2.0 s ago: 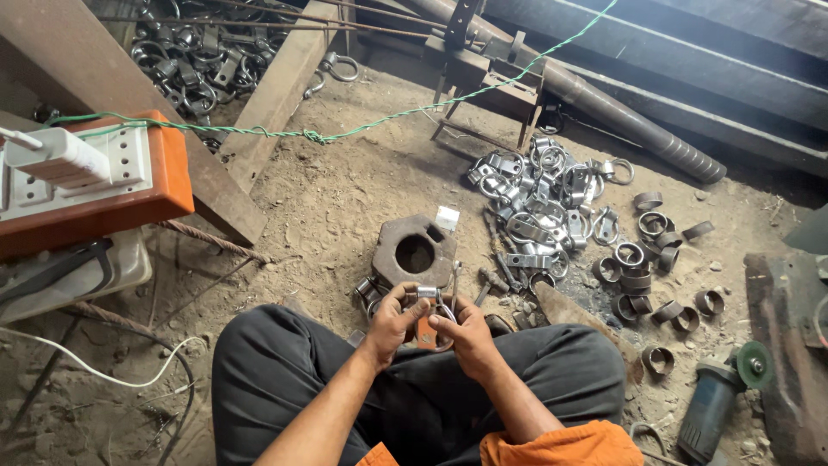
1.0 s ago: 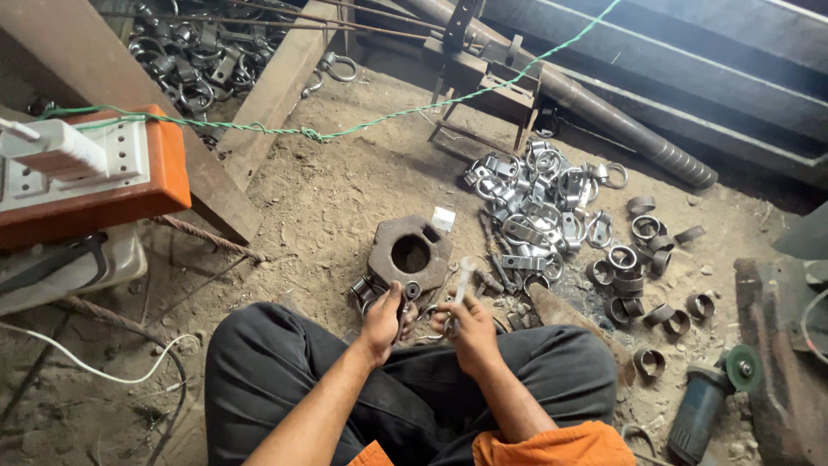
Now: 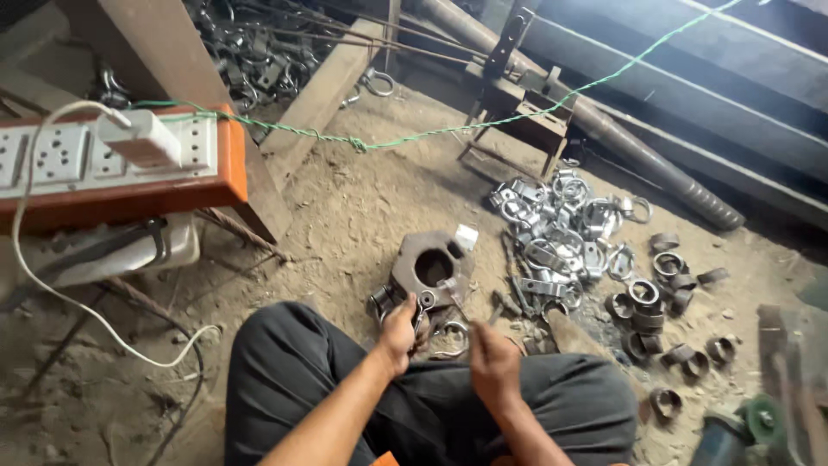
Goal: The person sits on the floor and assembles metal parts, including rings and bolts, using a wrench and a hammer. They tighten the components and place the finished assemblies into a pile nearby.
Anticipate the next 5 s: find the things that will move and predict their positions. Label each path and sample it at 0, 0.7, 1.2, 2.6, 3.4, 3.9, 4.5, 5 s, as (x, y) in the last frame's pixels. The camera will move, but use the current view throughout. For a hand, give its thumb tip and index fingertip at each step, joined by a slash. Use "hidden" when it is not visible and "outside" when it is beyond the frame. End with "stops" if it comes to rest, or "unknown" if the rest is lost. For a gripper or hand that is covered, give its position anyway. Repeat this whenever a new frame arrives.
metal-handled hammer: (495, 312) (487, 331) (485, 332) (478, 308) (480, 311) (485, 305) (475, 309) (478, 303)
left hand: (411, 292)/(423, 312) (434, 311)/(438, 293) (423, 310)/(429, 286) (425, 316)/(422, 314) (423, 316)/(419, 311) (417, 303)/(418, 318) (424, 315)/(416, 328) (425, 316)/(414, 323)
right hand: (471, 327)/(469, 322) (472, 321)/(483, 320) (489, 324)/(507, 316) (478, 310)/(473, 298) (476, 305)/(476, 298) (482, 301)/(484, 296) (476, 307)/(472, 303) (482, 299)/(482, 304)

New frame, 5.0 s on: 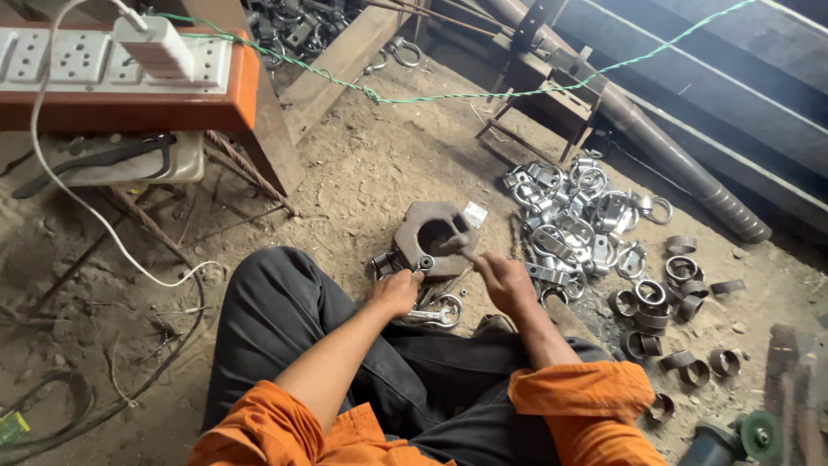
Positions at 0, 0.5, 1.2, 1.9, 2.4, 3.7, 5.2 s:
folded metal strap bracket: (423, 264) (424, 260) (427, 250) (413, 241) (416, 254) (453, 303) (453, 303)
steel shackle ring: (446, 309) (446, 309) (446, 309) (446, 309) (441, 305) (436, 269) (432, 253)
metal-handled hammer: (472, 259) (480, 258) (517, 268) (519, 286) (519, 286) (519, 286) (535, 230)
left hand: (421, 273)/(410, 281) (425, 265)/(426, 279) (419, 247)/(444, 267) (415, 255)/(415, 262) (406, 259)/(403, 260) (428, 258)/(436, 268) (429, 249)/(434, 258)
right hand: (478, 260)/(478, 267) (482, 258)/(484, 261) (513, 270)/(521, 269) (473, 296)/(472, 286) (450, 307)/(443, 301) (511, 265)/(516, 265) (539, 242)/(542, 244)

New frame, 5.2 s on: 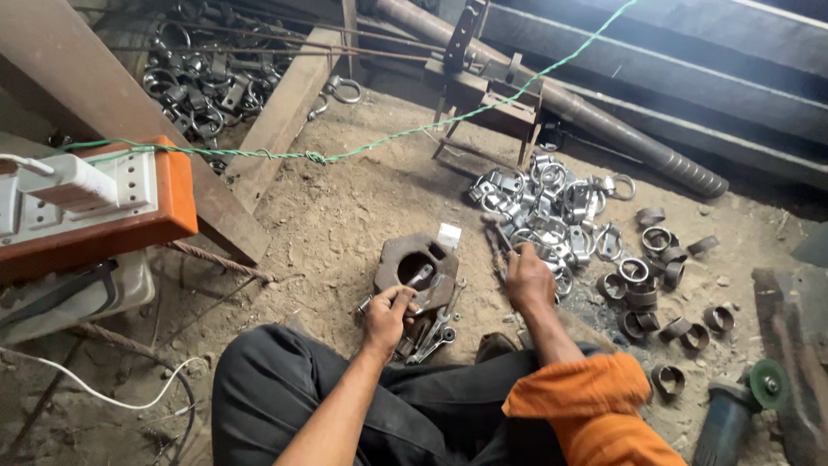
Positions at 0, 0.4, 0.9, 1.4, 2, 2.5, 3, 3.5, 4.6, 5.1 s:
steel shackle ring: (414, 290) (429, 275) (427, 270) (431, 275) (431, 271) (430, 271) (427, 271) (425, 274) (435, 301) (437, 279)
metal-handled hammer: (507, 246) (488, 309) (498, 286) (463, 297) (682, 291) (662, 282) (669, 256) (510, 287) (512, 301) (509, 300)
left hand: (409, 290)/(416, 296) (424, 273)/(421, 273) (427, 267)/(424, 267) (424, 270)/(421, 272) (421, 273)/(418, 270) (421, 274)/(419, 271) (419, 274)/(418, 274) (417, 275)/(414, 275) (402, 286)/(431, 298) (421, 269)/(423, 278)
right hand: (515, 254)/(518, 254) (488, 310)/(471, 322) (488, 318)/(473, 321) (460, 318)/(452, 330) (600, 296)/(573, 301) (594, 298)/(576, 297) (606, 290)/(584, 295) (499, 313)/(489, 321) (486, 309)/(484, 325) (483, 312)/(482, 327)

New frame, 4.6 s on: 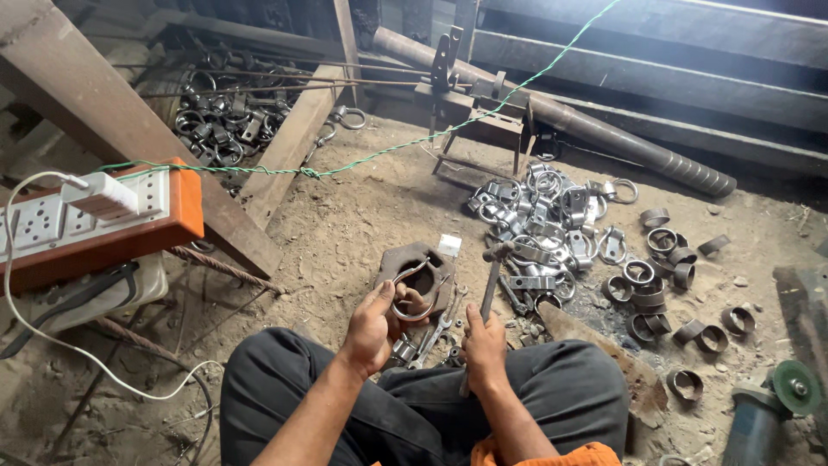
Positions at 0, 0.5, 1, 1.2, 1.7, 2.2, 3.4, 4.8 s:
folded metal strap bracket: (449, 356) (449, 356) (449, 356) (449, 356) (449, 356) (449, 356) (449, 356) (428, 329)
steel shackle ring: (413, 293) (422, 278) (428, 282) (427, 281) (425, 282) (416, 278) (392, 310) (393, 326)
metal-handled hammer: (489, 293) (486, 291) (455, 298) (457, 294) (455, 299) (508, 292) (497, 291) (508, 297)
left hand: (386, 282)/(412, 292) (410, 270)/(413, 279) (420, 281)/(417, 281) (421, 281)/(418, 282) (419, 284)/(418, 282) (403, 270)/(412, 282) (370, 300)/(390, 301) (397, 307)/(392, 311)
right hand: (472, 304)/(471, 321) (470, 307)/(469, 322) (457, 317)/(445, 327) (467, 308)/(452, 323) (507, 284)/(496, 298) (490, 299)/(490, 310) (479, 304)/(475, 300) (434, 332)/(425, 312)

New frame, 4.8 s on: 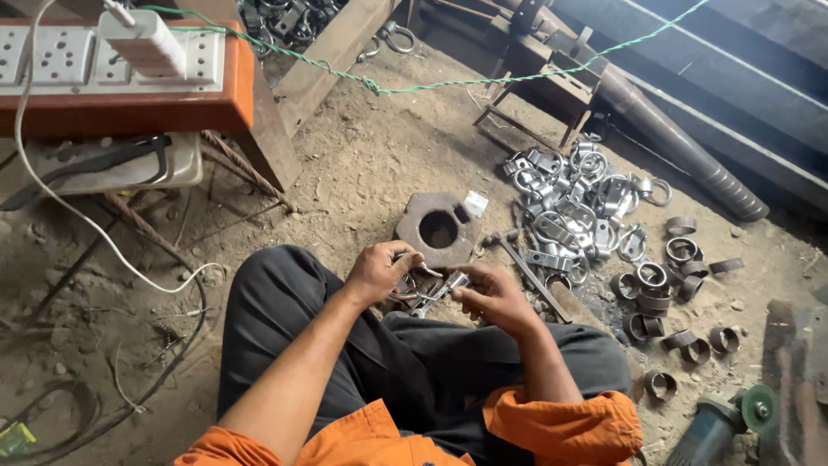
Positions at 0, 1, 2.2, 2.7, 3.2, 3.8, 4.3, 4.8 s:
folded metal strap bracket: (449, 286) (431, 286) (416, 262) (410, 262) (412, 293) (398, 293) (410, 312) (417, 319)
steel shackle ring: (414, 274) (426, 259) (415, 234) (409, 230) (426, 252) (419, 251) (424, 265) (412, 269)
left hand: (425, 257)/(415, 259) (408, 259)/(424, 267) (415, 234)/(414, 237) (406, 228)/(410, 240) (410, 241)/(420, 254) (393, 239)/(406, 250) (401, 256)/(414, 266) (404, 263)/(411, 270)
right hand: (456, 291)/(448, 268) (434, 295)/(436, 270) (435, 297)/(442, 301) (435, 296)/(433, 301) (429, 300)/(433, 302) (446, 289)/(457, 265) (455, 288)/(463, 279) (450, 289)/(461, 283)

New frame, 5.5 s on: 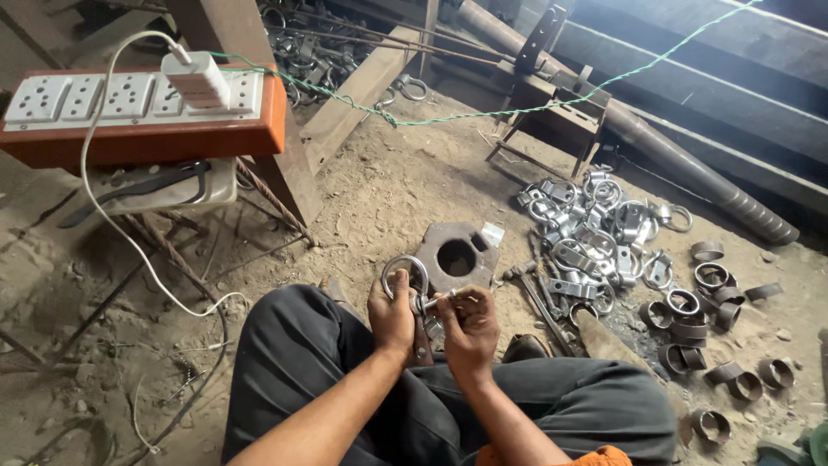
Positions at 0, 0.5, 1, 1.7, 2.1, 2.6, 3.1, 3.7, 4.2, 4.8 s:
folded metal strap bracket: (422, 331) (419, 329) (418, 329) (425, 331) (428, 329) (445, 317) (439, 300) (438, 305) (442, 310) (442, 301)
steel shackle ring: (405, 278) (400, 278) (402, 275) (412, 273) (416, 272) (433, 273) (423, 266) (421, 265) (426, 265) (427, 267)
steel bolt: (436, 302) (437, 303) (439, 304) (436, 302) (440, 299) (462, 298) (458, 288) stops
left hand: (402, 272)/(405, 282) (400, 275)/(402, 281) (409, 272)/(405, 274) (420, 274)/(406, 273) (421, 275)/(411, 269) (430, 292)/(427, 266) (422, 281)/(417, 263) (422, 282)/(420, 264) (429, 289)/(422, 263) (419, 277)/(420, 266)
right hand: (443, 301)/(457, 293) (435, 308)/(451, 303) (439, 309)/(455, 303) (445, 300)/(455, 297) (451, 298)/(460, 298) (470, 297)/(476, 291) (431, 316)/(468, 283) (435, 312)/(464, 283) (440, 310)/(467, 284) (443, 305)/(460, 285)

